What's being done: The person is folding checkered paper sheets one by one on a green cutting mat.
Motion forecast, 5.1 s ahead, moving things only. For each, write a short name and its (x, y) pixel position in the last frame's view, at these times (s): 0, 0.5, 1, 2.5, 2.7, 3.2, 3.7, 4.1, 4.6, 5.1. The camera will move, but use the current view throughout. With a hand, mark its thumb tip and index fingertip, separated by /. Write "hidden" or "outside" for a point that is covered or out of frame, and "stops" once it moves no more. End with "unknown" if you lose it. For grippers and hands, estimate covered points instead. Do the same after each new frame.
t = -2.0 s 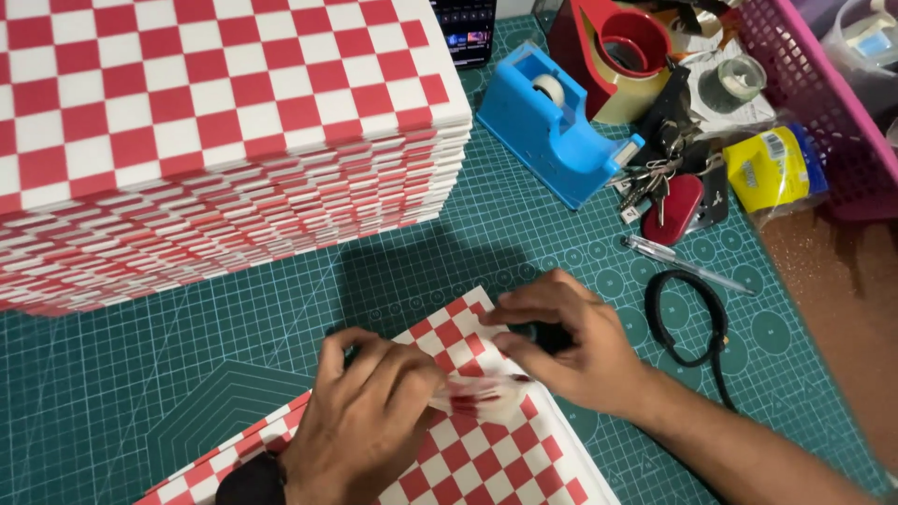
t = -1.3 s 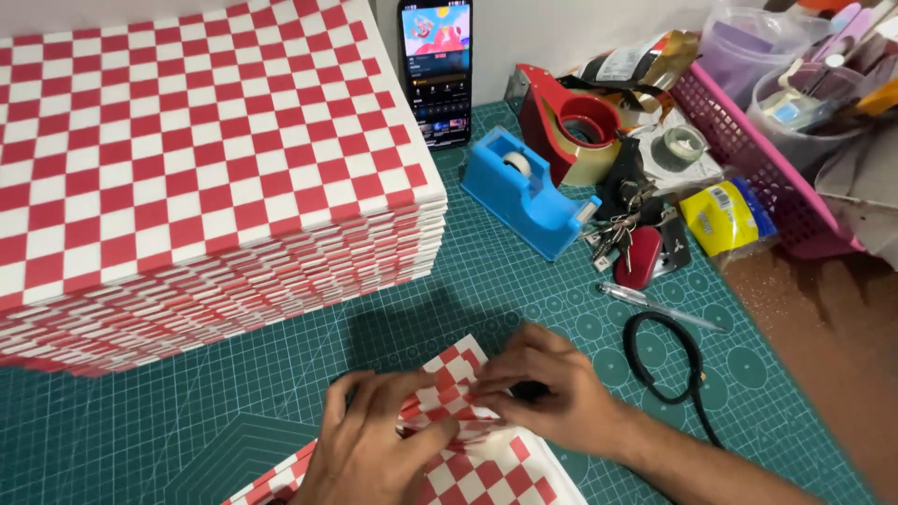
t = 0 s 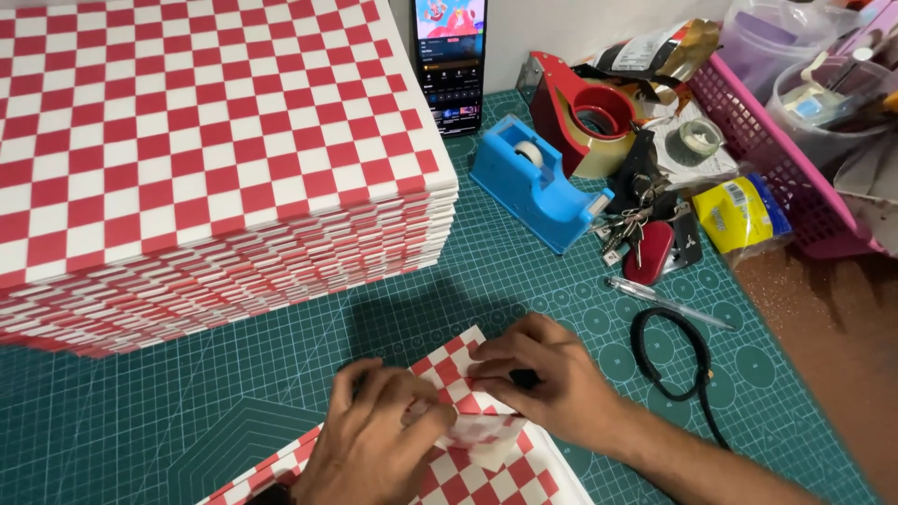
left hand: (408, 425)/(440, 422) (410, 418)/(443, 420) (415, 415)/(437, 416) (422, 416)/(437, 420) (431, 406)/(443, 412) (422, 416)/(442, 419) (425, 437)/(440, 423) (419, 429)/(442, 415) (430, 430)/(440, 418) (418, 430)/(444, 420)
right hand: (482, 389)/(477, 356) (480, 384)/(476, 352) (487, 375)/(476, 362) (475, 387)/(473, 371) (484, 374)/(481, 358) (483, 394)/(481, 376) (477, 385)/(476, 370) (476, 380)/(476, 347) (488, 382)/(483, 369) (479, 388)/(474, 376)

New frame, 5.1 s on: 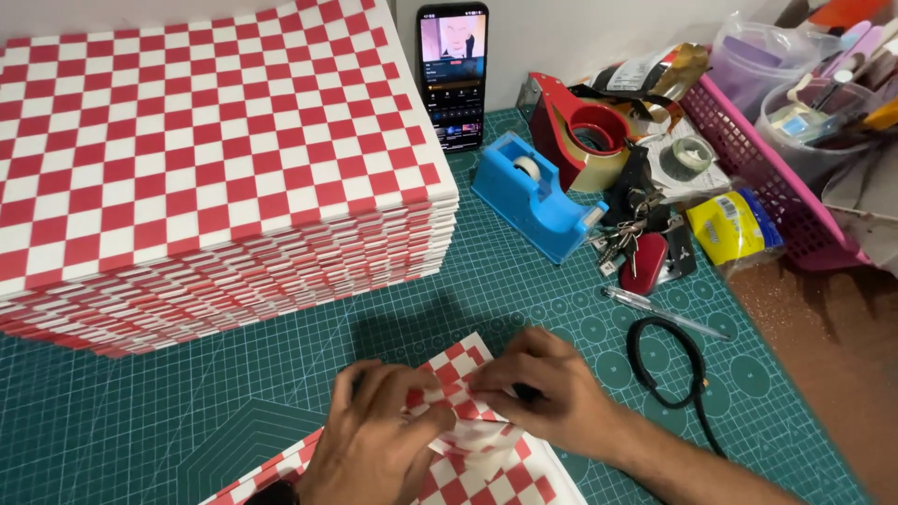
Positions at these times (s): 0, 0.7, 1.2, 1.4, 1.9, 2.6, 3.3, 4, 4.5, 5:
left hand: (420, 434)/(445, 424) (425, 436)/(447, 426) (415, 427)/(442, 430) (422, 433)/(442, 429) (464, 499)/(439, 434) (431, 434)/(435, 436) (461, 474)/(436, 436) (421, 424)/(438, 424) (409, 421)/(440, 435) (407, 426)/(445, 415)
right hand: (479, 393)/(474, 381) (482, 396)/(478, 384) (475, 390)/(476, 362) (483, 400)/(477, 386) (476, 389)/(474, 361) (473, 389)/(477, 364) (474, 386)/(479, 360) (487, 397)/(482, 381) (475, 388)/(476, 364) (476, 387)/(475, 361)

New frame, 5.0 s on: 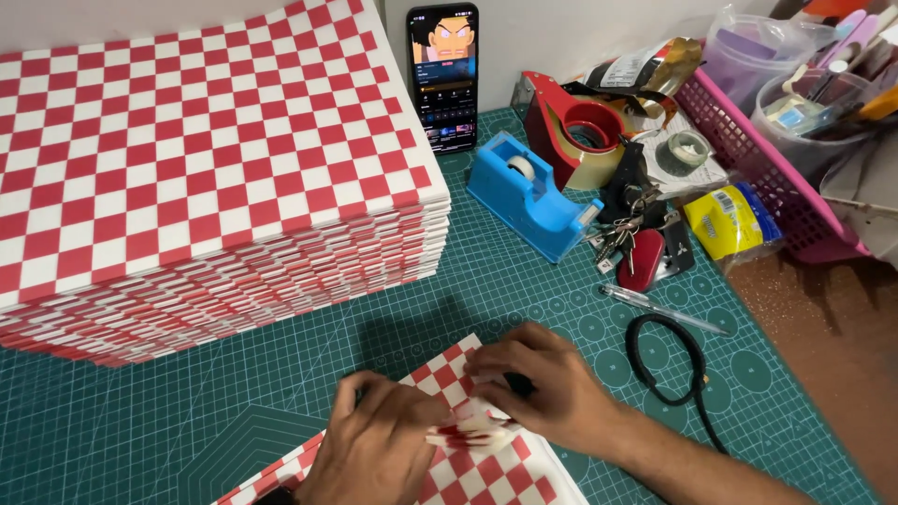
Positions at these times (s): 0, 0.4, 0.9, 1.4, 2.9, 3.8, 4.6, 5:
left hand: (405, 429)/(443, 418) (410, 425)/(441, 432) (419, 421)/(439, 430) (418, 426)/(440, 428) (413, 424)/(442, 436) (416, 420)/(445, 429) (428, 432)/(447, 427) (417, 427)/(451, 416)
right hand: (473, 389)/(472, 363) (469, 394)/(472, 373) (483, 403)/(476, 385) (476, 382)/(474, 361) (471, 388)/(472, 363) (481, 379)/(473, 360) (478, 396)/(474, 381) (473, 383)/(472, 360)

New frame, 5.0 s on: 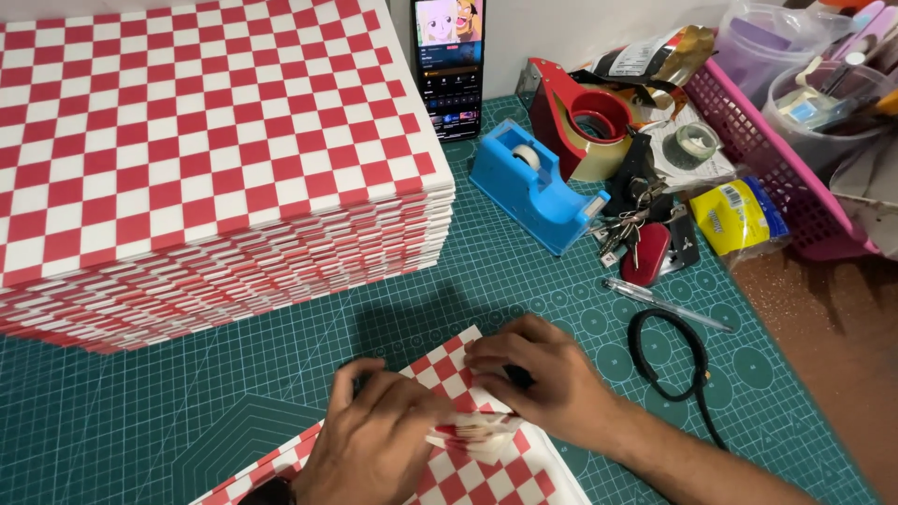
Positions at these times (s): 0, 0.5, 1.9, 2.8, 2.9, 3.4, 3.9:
left hand: (416, 420)/(451, 409) (416, 418)/(438, 427) (413, 427)/(437, 430) (409, 410)/(434, 437) (408, 412)/(434, 436) (408, 412)/(428, 437) (416, 421)/(436, 434)
right hand: (474, 376)/(473, 353) (481, 399)/(479, 384) (476, 389)/(472, 376) (470, 385)/(472, 360) (469, 387)/(471, 362) (471, 389)/(472, 376) (479, 396)/(472, 379)

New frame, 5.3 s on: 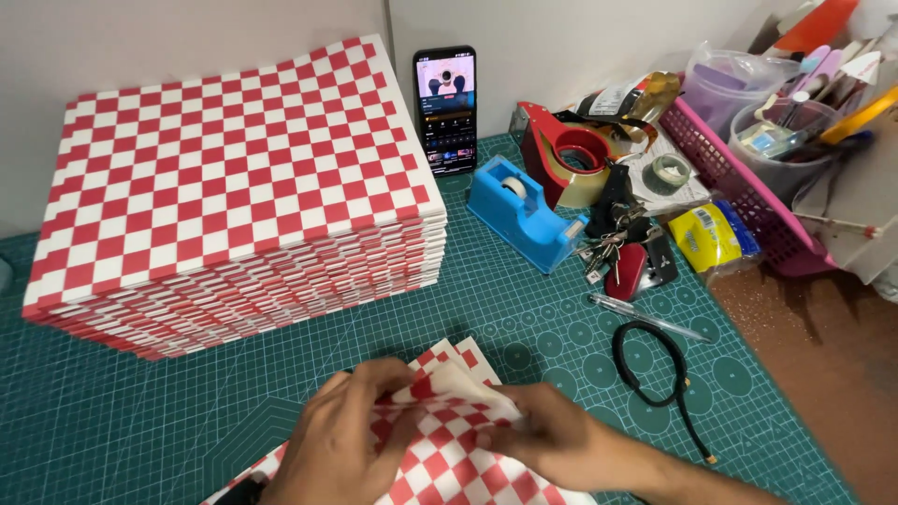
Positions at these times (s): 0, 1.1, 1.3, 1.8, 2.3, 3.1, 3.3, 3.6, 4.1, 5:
bunch of red-and-white checkered paper sheets: (435, 463) (356, 466) (360, 478) (355, 456) (351, 454) (343, 485) (344, 439) (352, 456) (353, 425) (366, 484)
left hand: (418, 414)/(407, 375) outside/(159, 473) outside/(164, 472) outside/(137, 503) outside outside outside outside outside outside
right hand: (474, 437)/(464, 438) (508, 389)/(485, 359) (505, 395)/(482, 364) (521, 398)/(501, 372) (528, 401)/(517, 371) (515, 425)/(525, 347) (516, 387)/(523, 343) (534, 416)/(555, 335) (528, 394)/(538, 333) (531, 427)/(534, 378)

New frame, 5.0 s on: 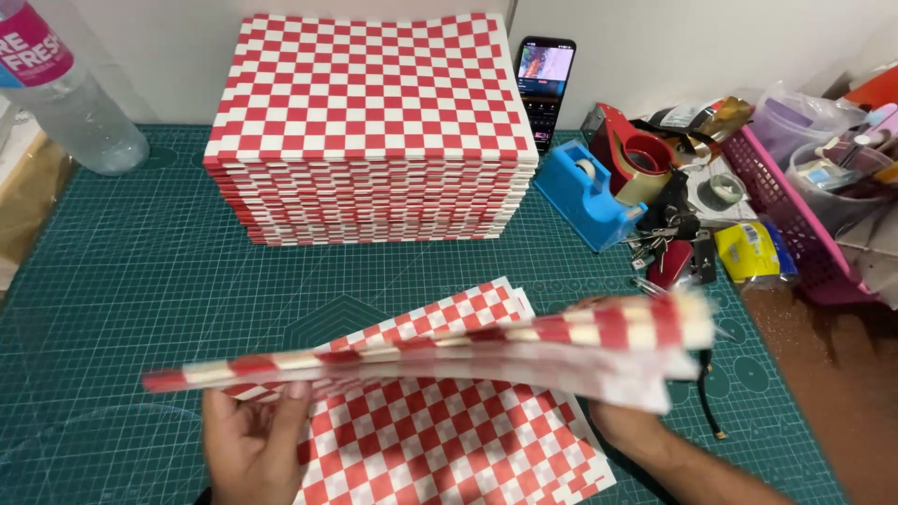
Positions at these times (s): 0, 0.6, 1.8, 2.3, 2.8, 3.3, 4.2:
bunch of red-and-white checkered paper sheets: (438, 359) (436, 333) (448, 322) (50, 429) (38, 472) (53, 460) (52, 460)
left hand: (302, 392)/(278, 363) (290, 390)/(239, 375) (277, 385)/(280, 365) outside outside (5, 404)/(3, 363) (23, 413)/(25, 376)
right hand: (583, 343)/(591, 307) (582, 336)/(588, 313) (584, 323)/(614, 282) (199, 388)/(211, 352) (138, 414)/(171, 370) (136, 412)/(154, 377) (143, 412)/(162, 374)

